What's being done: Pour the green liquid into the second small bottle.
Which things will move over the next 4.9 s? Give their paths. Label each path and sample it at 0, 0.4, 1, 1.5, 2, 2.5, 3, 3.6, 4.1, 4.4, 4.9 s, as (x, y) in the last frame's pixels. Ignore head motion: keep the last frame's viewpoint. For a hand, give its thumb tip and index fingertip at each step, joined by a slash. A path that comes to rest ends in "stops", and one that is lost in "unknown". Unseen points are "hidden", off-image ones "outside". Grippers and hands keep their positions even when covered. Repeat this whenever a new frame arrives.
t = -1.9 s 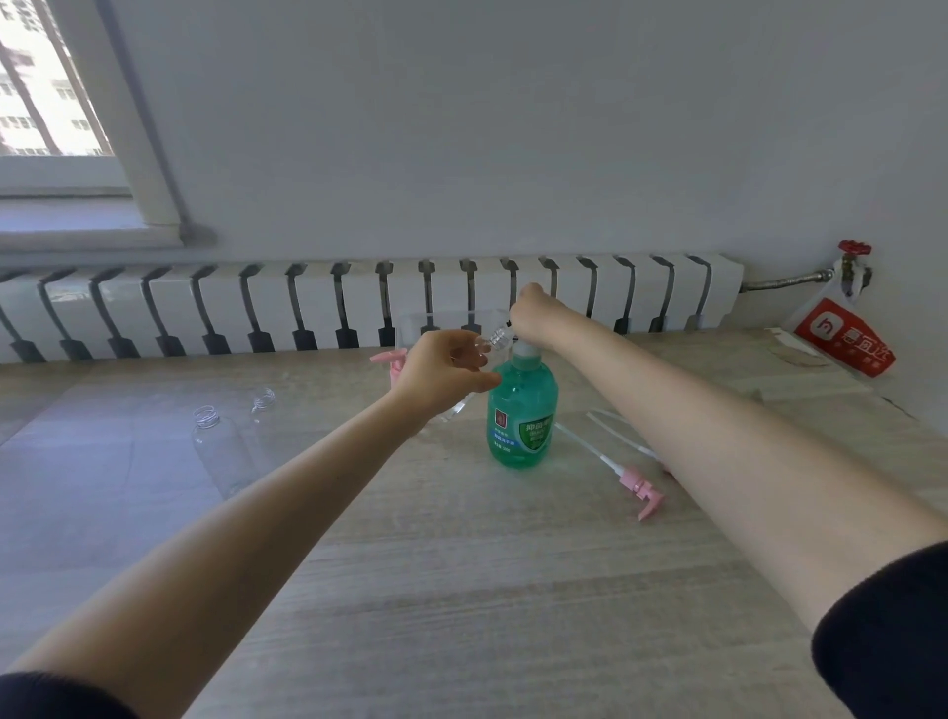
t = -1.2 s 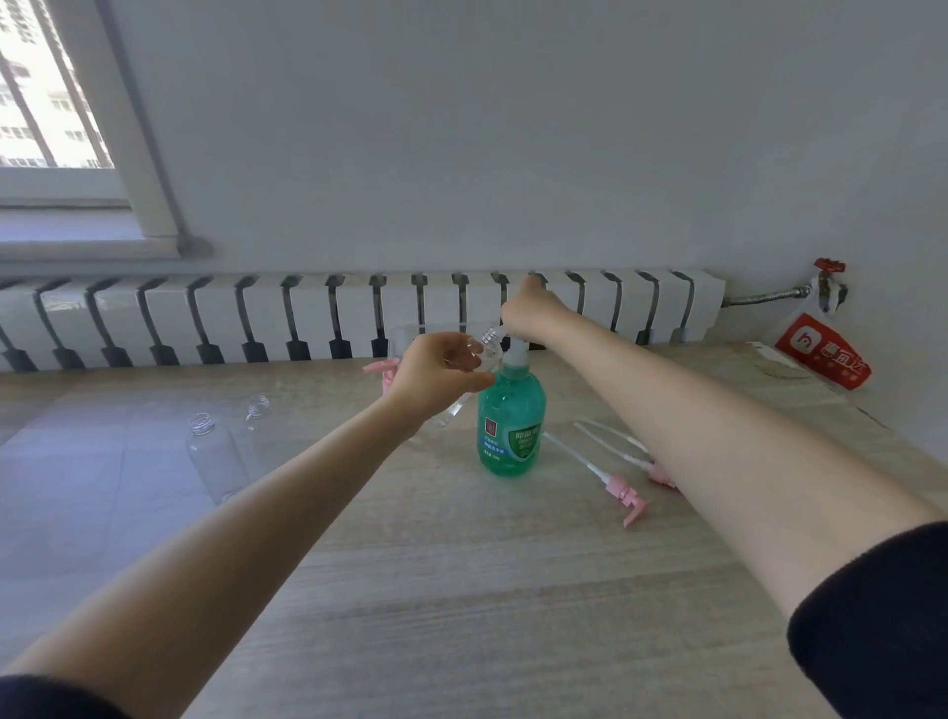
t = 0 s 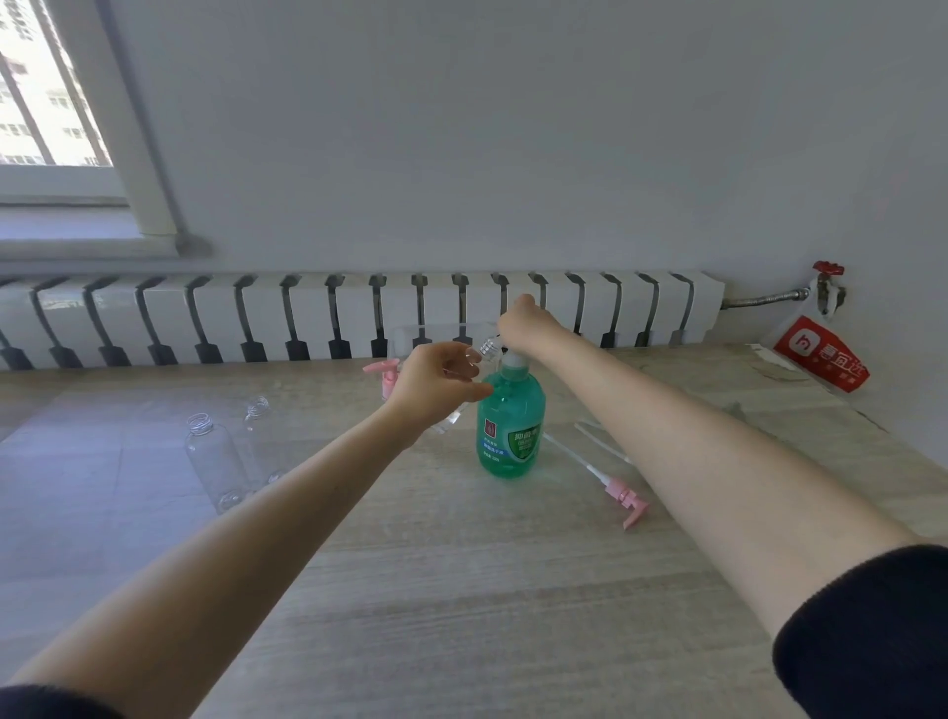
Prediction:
right hand: (506, 323)/(525, 301) (513, 315)/(534, 281) (502, 328)/(518, 306) (505, 321)/(517, 308) (508, 324)/(513, 311) (505, 328)/(515, 311) (509, 322)/(509, 318) (514, 322)/(511, 322) (504, 327)/(515, 310) (510, 315)/(513, 315) (511, 323)/(526, 305)

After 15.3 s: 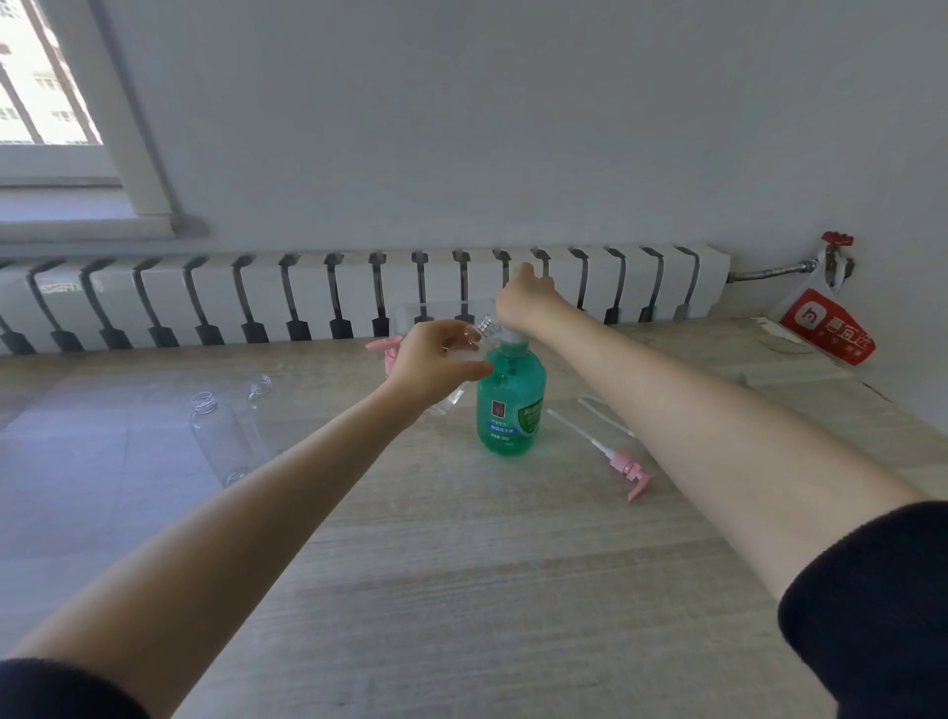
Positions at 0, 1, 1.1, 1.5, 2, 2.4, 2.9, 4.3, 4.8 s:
left hand: (492, 367)/(481, 339) (489, 362)/(478, 329) (488, 366)/(479, 335) (489, 366)/(480, 337) (491, 357)/(482, 330) (490, 361)/(481, 333) (489, 365)/(480, 336) (484, 359)/(472, 325) (488, 355)/(473, 318)
right hand: (509, 304)/(526, 270) (514, 302)/(532, 279) (515, 303)/(532, 279) (516, 297)/(533, 276) (518, 292)/(545, 265) (516, 298)/(536, 269) (512, 299)/(533, 276) (512, 301)/(529, 264) (517, 294)/(538, 252)

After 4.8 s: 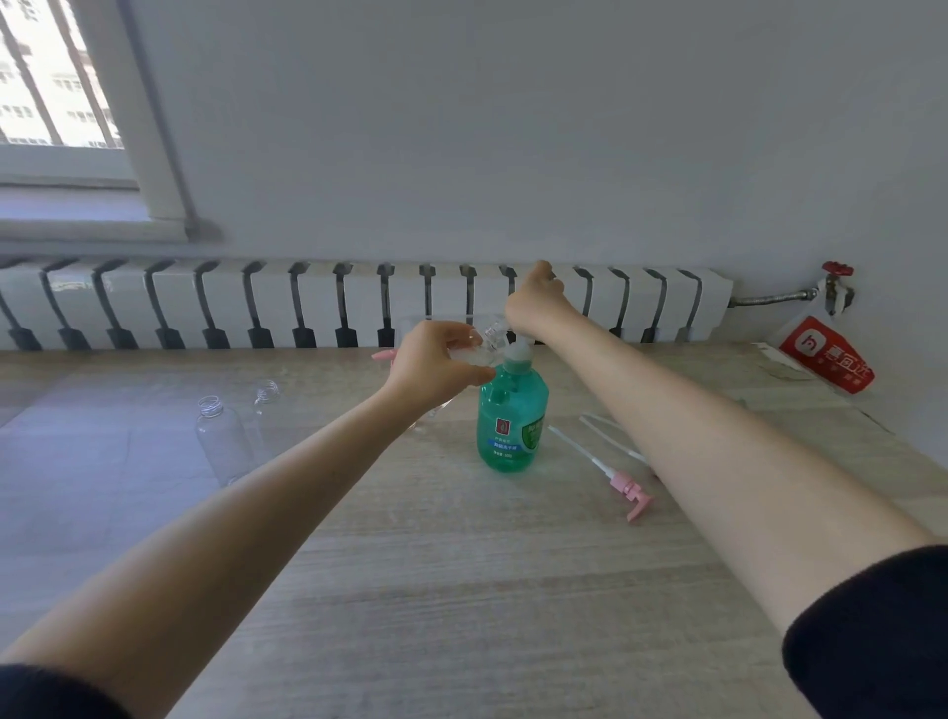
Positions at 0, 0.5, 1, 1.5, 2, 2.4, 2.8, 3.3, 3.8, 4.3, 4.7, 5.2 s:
right hand: (523, 311)/(545, 271) (522, 322)/(542, 279) (519, 321)/(537, 283) (524, 313)/(550, 274) (516, 318)/(533, 292) (520, 315)/(534, 290) (520, 304)/(542, 275) (517, 314)/(530, 291) (516, 318)/(527, 292) (521, 310)/(539, 279) (515, 318)/(526, 280) (513, 318)/(523, 284)

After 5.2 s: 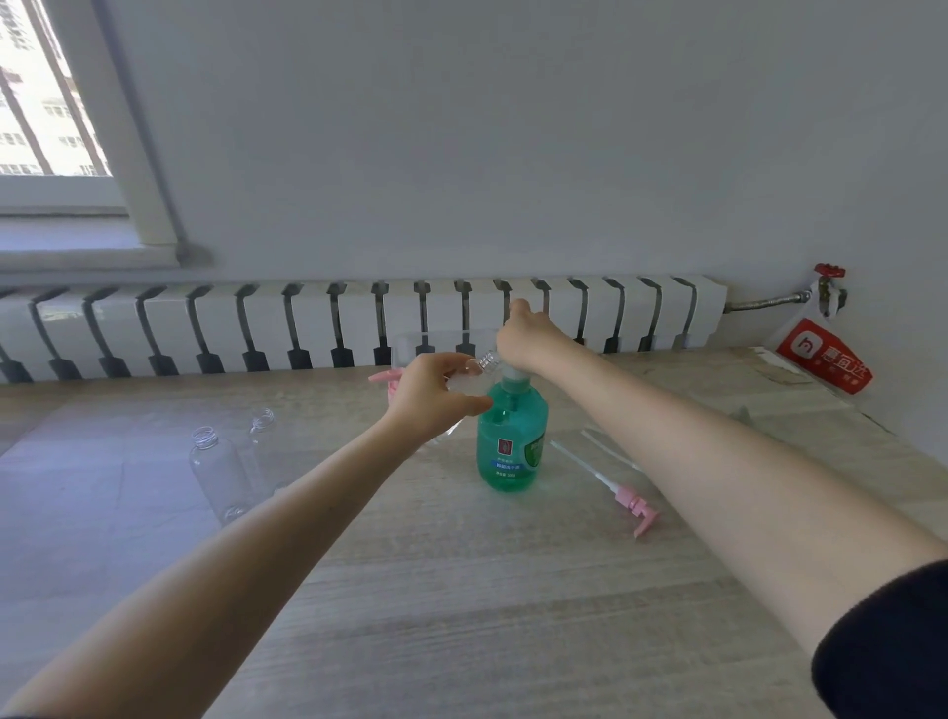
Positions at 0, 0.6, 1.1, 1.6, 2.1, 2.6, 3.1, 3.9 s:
right hand: (510, 335)/(519, 300) (513, 326)/(532, 298) (511, 332)/(527, 298) (514, 334)/(528, 309) (516, 328)/(544, 291) (511, 339)/(530, 300) (509, 338)/(528, 305) (508, 335)/(525, 297)

